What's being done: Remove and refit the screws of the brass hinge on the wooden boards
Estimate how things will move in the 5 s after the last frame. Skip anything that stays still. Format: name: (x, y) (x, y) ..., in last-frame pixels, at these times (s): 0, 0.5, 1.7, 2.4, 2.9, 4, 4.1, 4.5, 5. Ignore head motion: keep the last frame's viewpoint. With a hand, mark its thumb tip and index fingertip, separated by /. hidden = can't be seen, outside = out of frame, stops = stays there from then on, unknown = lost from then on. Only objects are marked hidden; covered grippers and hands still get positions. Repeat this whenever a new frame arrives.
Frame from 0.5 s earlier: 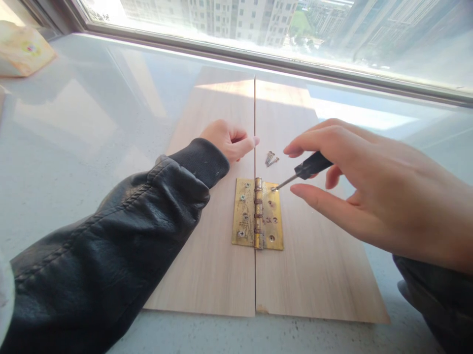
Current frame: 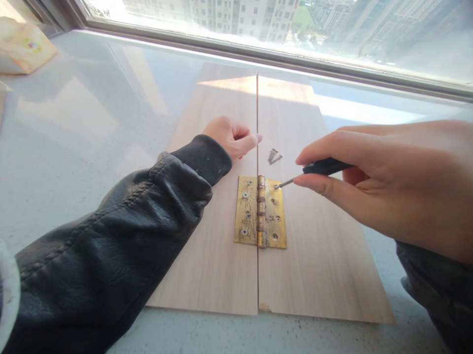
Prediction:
right hand: (308, 175)/(305, 170) (312, 177)/(299, 176) (304, 176)/(305, 170) (308, 179)/(300, 180) (304, 169)/(308, 160) (298, 171)/(308, 177) (295, 171)/(308, 174) (314, 175)/(301, 164) (301, 170)/(311, 167)

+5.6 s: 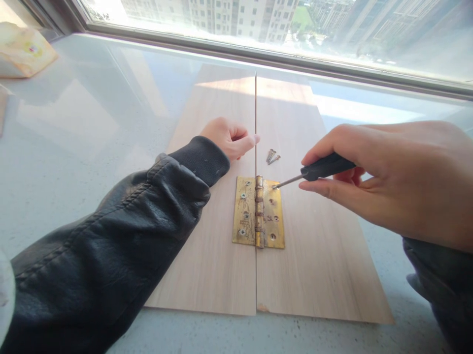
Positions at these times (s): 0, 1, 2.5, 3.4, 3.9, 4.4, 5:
black-handled screwdriver: (315, 171) (313, 174) hidden (315, 165) (314, 170) (313, 168) (329, 159)
small metal screw: (275, 159) (275, 159) (275, 159) (280, 157) (278, 179) stops
small metal screw: (272, 156) (272, 156) (272, 156) (269, 155) (267, 155) (265, 152) (257, 156)
small metal screw: (269, 154) (269, 154) (269, 154) (265, 155) (264, 155) (262, 152) (251, 158)
left hand: (256, 138)/(241, 156) (255, 138)/(240, 156) (256, 138)/(240, 156) (271, 164)/(271, 157) (271, 163)/(276, 149) (266, 159)/(269, 149) (260, 157)/(265, 159)
right hand: (317, 172)/(314, 169) (305, 178)/(304, 177) unknown

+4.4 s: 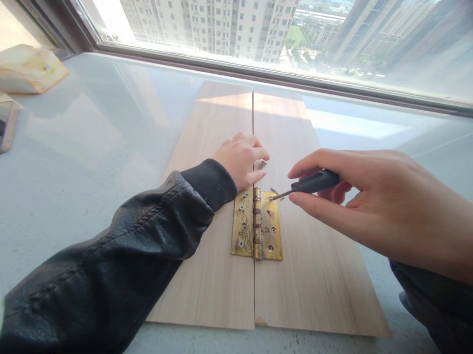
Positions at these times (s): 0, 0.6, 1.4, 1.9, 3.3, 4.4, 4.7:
black-handled screwdriver: (307, 185) (321, 176) (315, 171) (314, 171) (313, 172) (326, 171) (321, 172)
small metal screw: (276, 193) (276, 193) (279, 181) (263, 165) stops
small metal screw: (262, 165) (255, 168) hidden hidden (248, 170) (248, 170) (259, 179)
small metal screw: (259, 165) (250, 170) hidden hidden (243, 165) (250, 167) (250, 167)
left hand: (264, 172)/(267, 162) (258, 170)/(262, 171) (259, 170)/(262, 172) (259, 171)/(261, 172) (246, 151)/(238, 151) (254, 154)/(251, 156) (259, 177)/(259, 176)
right hand: (299, 190)/(292, 184) (309, 183)/(308, 180) (304, 177)/(306, 175) (303, 178)/(305, 177) (300, 180)/(304, 178) (314, 176)/(315, 175) (313, 179)/(314, 179)

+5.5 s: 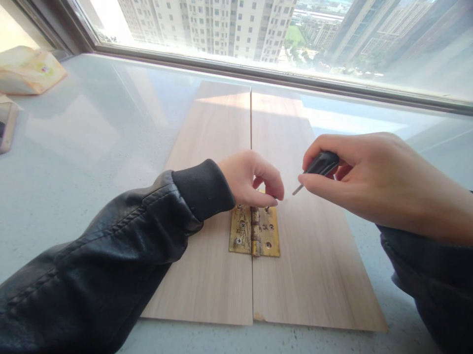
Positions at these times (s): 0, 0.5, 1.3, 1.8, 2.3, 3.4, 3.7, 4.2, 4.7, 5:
black-handled screwdriver: (316, 170) (315, 170) (315, 169) (314, 168) (313, 170) (328, 183) (314, 186) (313, 188) (313, 193) (310, 197)
small metal screw: (271, 204) (271, 208) hidden hidden hidden (272, 210) (272, 208) (271, 208) (269, 214) (268, 214)
left hand: (277, 201)/(279, 201) (270, 204)/(269, 207) (276, 206)/(276, 215) (277, 204)/(272, 215) (279, 206)/(274, 217) (270, 208)/(274, 213) (269, 206)/(269, 211) (268, 206)/(272, 212) (279, 159)/(261, 168) (276, 155)/(260, 166)
right hand: (308, 175)/(310, 176) (306, 178)/(310, 178) (305, 176)/(310, 178) (306, 175)/(310, 177) (308, 175)/(311, 178) (305, 190)/(308, 190) (301, 194)/(299, 195) (300, 194)/(298, 193) (306, 204)/(302, 198) (299, 204)/(294, 196)

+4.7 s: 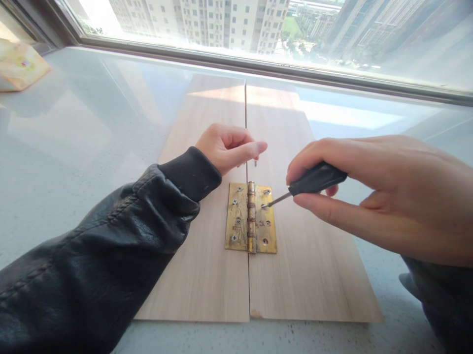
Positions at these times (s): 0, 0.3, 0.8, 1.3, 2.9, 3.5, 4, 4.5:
black-handled screwdriver: (307, 184) (305, 188) (308, 191) (310, 188) hidden (310, 195) stops
left hand: (273, 151)/(256, 162) (271, 148)/(255, 160) (272, 153)/(254, 162) (264, 152)/(253, 162) (259, 151)/(253, 162) stops
right hand: (301, 194)/(297, 189) (293, 195)/(289, 187) (294, 201)/(280, 182) (298, 199)/(283, 182) unknown

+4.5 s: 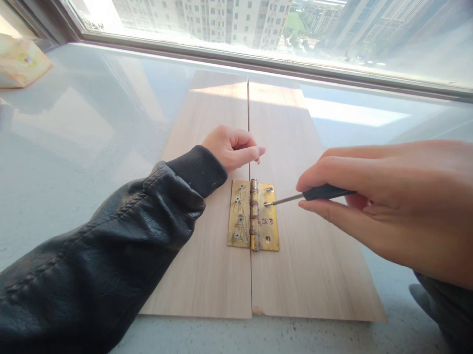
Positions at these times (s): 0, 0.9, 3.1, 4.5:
right hand: (285, 201)/(288, 170) (297, 197)/(324, 193) (316, 197)/(313, 199) (313, 201)/(315, 198)

